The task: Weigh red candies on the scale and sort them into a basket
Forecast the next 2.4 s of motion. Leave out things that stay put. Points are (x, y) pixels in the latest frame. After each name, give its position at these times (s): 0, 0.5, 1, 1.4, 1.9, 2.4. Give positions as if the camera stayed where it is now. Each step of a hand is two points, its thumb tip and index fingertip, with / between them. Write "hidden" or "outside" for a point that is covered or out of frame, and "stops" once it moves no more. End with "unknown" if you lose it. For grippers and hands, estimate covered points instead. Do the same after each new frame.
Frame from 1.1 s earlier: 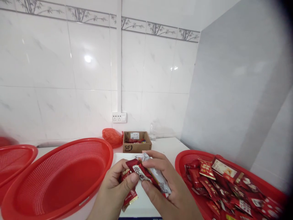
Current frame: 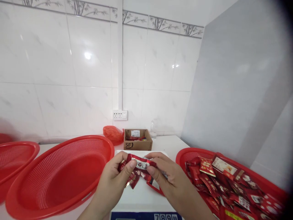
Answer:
dark red candy packet with white label: (141, 164) (144, 171) (146, 178) stops
silver candy packet: (158, 171) (155, 165) (151, 164) stops
small red and gold candy packet: (132, 178) (131, 189) (134, 196) (133, 194) stops
left hand: (137, 158)/(134, 169) (137, 166)/(137, 180) (141, 174)/(140, 188) (141, 170)/(138, 187) (138, 166)/(136, 185) (137, 164)/(134, 183)
right hand: (147, 164)/(144, 175) (152, 166)/(147, 177) (150, 176)/(141, 179) (146, 178)/(142, 188) (146, 175)/(146, 187) (147, 172)/(145, 184)

